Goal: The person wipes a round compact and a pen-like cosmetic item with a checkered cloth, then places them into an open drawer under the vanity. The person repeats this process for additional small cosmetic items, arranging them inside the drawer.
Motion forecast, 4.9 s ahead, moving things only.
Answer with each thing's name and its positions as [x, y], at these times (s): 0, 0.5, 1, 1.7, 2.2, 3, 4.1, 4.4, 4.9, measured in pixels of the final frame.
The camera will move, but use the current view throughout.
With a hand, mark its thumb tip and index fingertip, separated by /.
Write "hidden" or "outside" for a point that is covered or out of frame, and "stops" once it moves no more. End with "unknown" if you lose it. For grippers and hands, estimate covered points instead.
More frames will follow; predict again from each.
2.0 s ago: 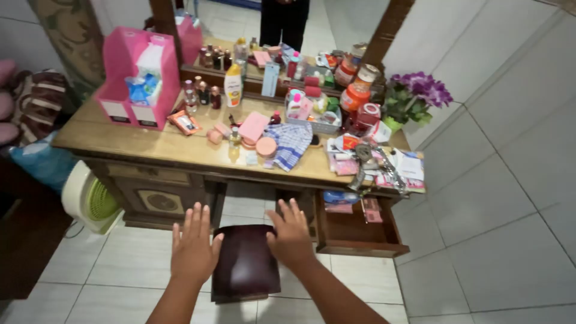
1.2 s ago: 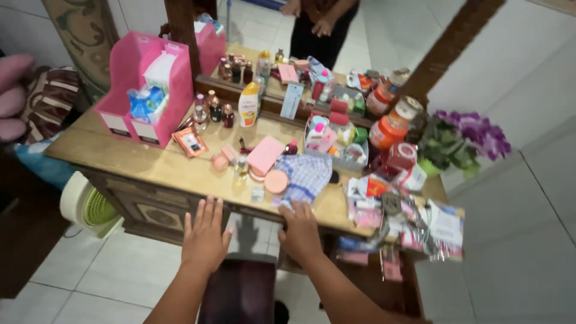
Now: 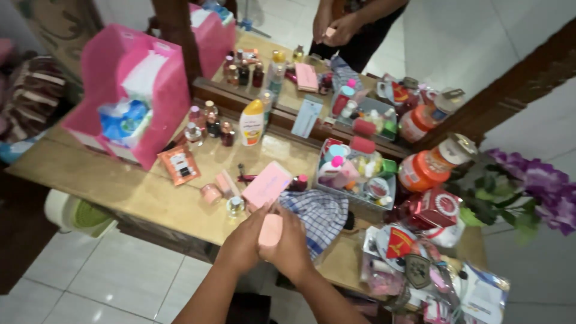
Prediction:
round peach compact: [270, 231] [264, 232] [276, 213] [280, 210] [268, 206] [284, 218] [267, 215] [262, 217] [273, 219]
blue and white checkered cloth: [319, 217] [312, 216] [302, 202] [291, 215] [278, 196] [292, 227] [275, 216] [269, 211] [281, 228]
left hand: [265, 248]/[269, 201] [265, 251]/[259, 216] [278, 230]/[266, 193] [292, 229]/[278, 189] [286, 221]/[266, 183] [295, 237]/[282, 196] [278, 231]/[265, 197] [272, 229]/[260, 202] [260, 207]/[271, 197]
right hand: [260, 245]/[277, 207] [298, 243]/[294, 216] [301, 203]/[307, 190] [289, 203]/[295, 185] [281, 219]/[277, 202] [291, 196]/[289, 187] [273, 188]/[277, 174] [267, 194]/[277, 178] [297, 185]/[295, 195]

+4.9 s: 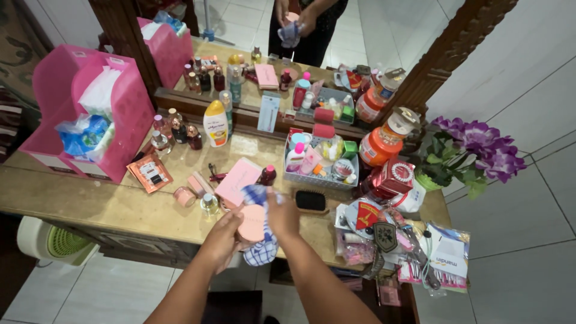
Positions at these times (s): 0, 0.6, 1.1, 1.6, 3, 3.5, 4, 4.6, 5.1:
round peach compact: [252, 223] [255, 216] [252, 203] [252, 209] [260, 227] [250, 217] [251, 206] [252, 220] [243, 208]
blue and white checkered cloth: [261, 231] [260, 224] [258, 221] [262, 212] [254, 207] [263, 222] [263, 219] [249, 193] [255, 225]
left hand: [239, 215]/[249, 205] [251, 208]/[254, 200] [244, 202]/[241, 192] [250, 207]/[255, 207] [261, 219]/[256, 215] [249, 204]/[252, 207] [250, 201]/[252, 202] [253, 206]/[252, 204] [242, 197]/[244, 202]
right hand: [270, 190]/[270, 200] [261, 191]/[264, 191] [269, 190]/[256, 194] [255, 188]/[257, 192] [254, 199]/[257, 201] [262, 192]/[259, 189] [268, 186]/[263, 188] [256, 192]/[261, 189] [253, 191]/[258, 185]

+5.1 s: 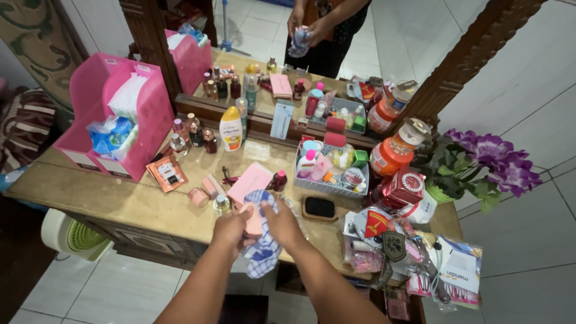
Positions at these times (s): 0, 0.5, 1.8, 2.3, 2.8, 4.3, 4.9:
round peach compact: [252, 220] hidden hidden [252, 225] [257, 234] [249, 230] [250, 230]
blue and white checkered cloth: [263, 238] [232, 204] [259, 219] [266, 241] [256, 220] [308, 231] [308, 231]
left hand: [251, 209]/[253, 214] [230, 189]/[243, 187] [239, 210]/[259, 209] [237, 207]/[258, 208] [249, 210]/[268, 214] [231, 211]/[254, 213] [223, 214]/[256, 218]
right hand: [263, 203]/[268, 197] [244, 206]/[251, 194] [239, 223]/[235, 197] [259, 202]/[256, 209] [251, 206]/[249, 200] [282, 217]/[282, 195] [251, 252]/[253, 205]

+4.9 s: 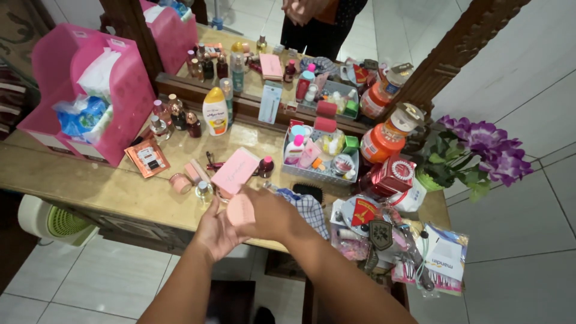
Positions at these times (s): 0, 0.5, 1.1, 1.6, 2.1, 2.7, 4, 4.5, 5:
round peach compact: [240, 211] [239, 221] [251, 251] outside outside outside hidden [321, 307] [318, 310]
left hand: [213, 195]/[248, 199] [212, 196]/[250, 210] [225, 216]/[251, 220] [254, 273]/[269, 274] outside/[375, 323] outside/[371, 315] [308, 314]/[316, 297] [312, 307]/[318, 297] [310, 308]/[312, 299]
right hand: [241, 234]/[243, 186] [243, 251]/[237, 196] [255, 270]/[252, 220] outside/[292, 298] outside outside [314, 320]/[321, 295] outside/[320, 294] [313, 321]/[314, 297]

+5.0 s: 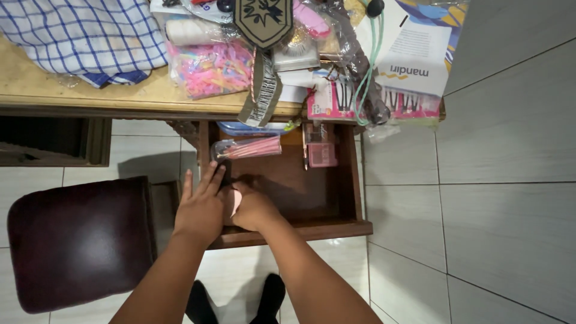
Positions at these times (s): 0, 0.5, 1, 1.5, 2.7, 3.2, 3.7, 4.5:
left hand: [219, 203]/[224, 190] [223, 215]/[216, 178] [239, 191]/[220, 161] [245, 181]/[225, 149] [244, 177]/[233, 142] [240, 188]/[225, 151] [224, 222]/[198, 181] outside
right hand: [234, 216]/[233, 185] [240, 199]/[243, 171] [257, 186]/[249, 158] [249, 185]/[248, 153] [245, 179]/[251, 144] [247, 185]/[250, 149] [241, 214]/[247, 171] outside

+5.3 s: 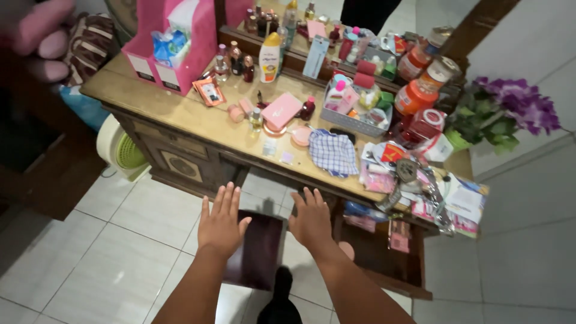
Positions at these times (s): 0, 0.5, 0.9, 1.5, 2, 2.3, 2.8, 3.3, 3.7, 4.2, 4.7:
pink rectangular makeup palette: [282, 110] [282, 110] [282, 110] [282, 110] [288, 127] [284, 130] [269, 105] [212, 121] [193, 144] stops
left hand: [249, 218]/[236, 188] [263, 182]/[249, 157] [279, 171]/[268, 145] [262, 147]/[264, 122] [288, 142]/[279, 120] [286, 148]/[278, 122] [271, 121]/[263, 90] [211, 124]/[211, 99] [212, 151]/[199, 125] [229, 128]/[233, 105] [257, 124]/[263, 111]
right hand: [292, 217]/[294, 193] [297, 179]/[295, 161] [296, 161]/[293, 146] [281, 149]/[287, 131] [293, 150]/[293, 136] [299, 145]/[299, 134] [287, 134]/[287, 115] [243, 129]/[240, 107] [226, 138]/[221, 120] [255, 113]/[251, 108] [284, 135]/[282, 134]

